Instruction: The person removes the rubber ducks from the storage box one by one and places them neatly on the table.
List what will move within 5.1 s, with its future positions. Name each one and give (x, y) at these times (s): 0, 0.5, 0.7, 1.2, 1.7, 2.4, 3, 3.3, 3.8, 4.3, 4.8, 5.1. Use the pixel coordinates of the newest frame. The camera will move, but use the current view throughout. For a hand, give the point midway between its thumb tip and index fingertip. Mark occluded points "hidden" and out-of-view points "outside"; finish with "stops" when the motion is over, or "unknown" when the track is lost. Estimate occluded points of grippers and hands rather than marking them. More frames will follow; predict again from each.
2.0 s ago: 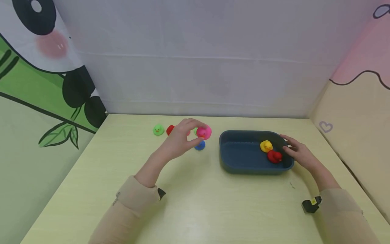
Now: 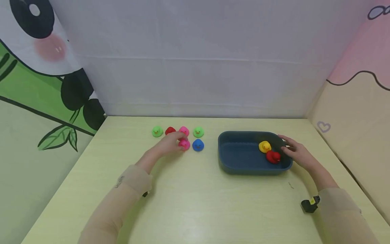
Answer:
left hand: (181, 145) (182, 144) (182, 142) (186, 140) (199, 138) (229, 132) (248, 131) (254, 132) (258, 133) (262, 133) stops
right hand: (274, 142) (274, 142) (274, 141) (274, 141) (273, 137) (272, 129) stops

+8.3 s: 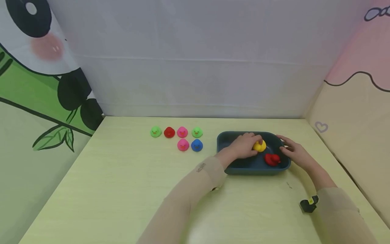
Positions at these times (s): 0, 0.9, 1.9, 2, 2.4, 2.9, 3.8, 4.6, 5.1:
yellow rubber duck: (260, 146) (254, 146) (241, 140) (238, 139) (227, 134) (210, 131) (176, 133) (168, 142) (168, 145)
left hand: (253, 148) (248, 148) (234, 141) (232, 140) (220, 135) (201, 133) (168, 135) (162, 142) (163, 144)

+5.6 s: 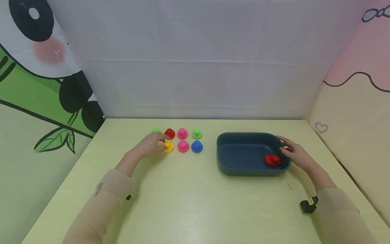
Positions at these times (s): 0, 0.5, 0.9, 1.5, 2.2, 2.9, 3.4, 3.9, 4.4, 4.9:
left hand: (163, 144) (166, 138) (176, 136) (195, 137) (231, 144) (252, 152) (259, 153) (263, 158) (266, 159) (267, 162)

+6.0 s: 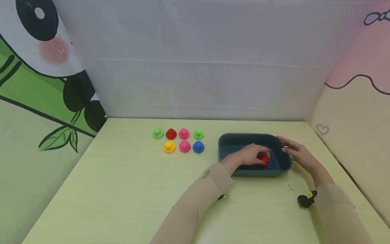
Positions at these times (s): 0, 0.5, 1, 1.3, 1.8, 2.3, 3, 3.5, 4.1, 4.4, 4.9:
red rubber duck: (263, 160) (260, 158) (255, 154) (251, 152) (246, 149) (234, 146) (211, 141) (189, 141) (167, 144) (160, 144) (156, 146)
left hand: (261, 161) (257, 157) (251, 151) (248, 151) (243, 148) (229, 146) (203, 142) (181, 143) (160, 145) (154, 144) (151, 144)

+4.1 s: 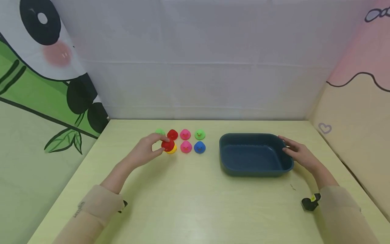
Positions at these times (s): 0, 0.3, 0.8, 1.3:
red rubber duck: (168, 144) (161, 145) (158, 147) (158, 147)
left hand: (162, 145) (156, 145) stops

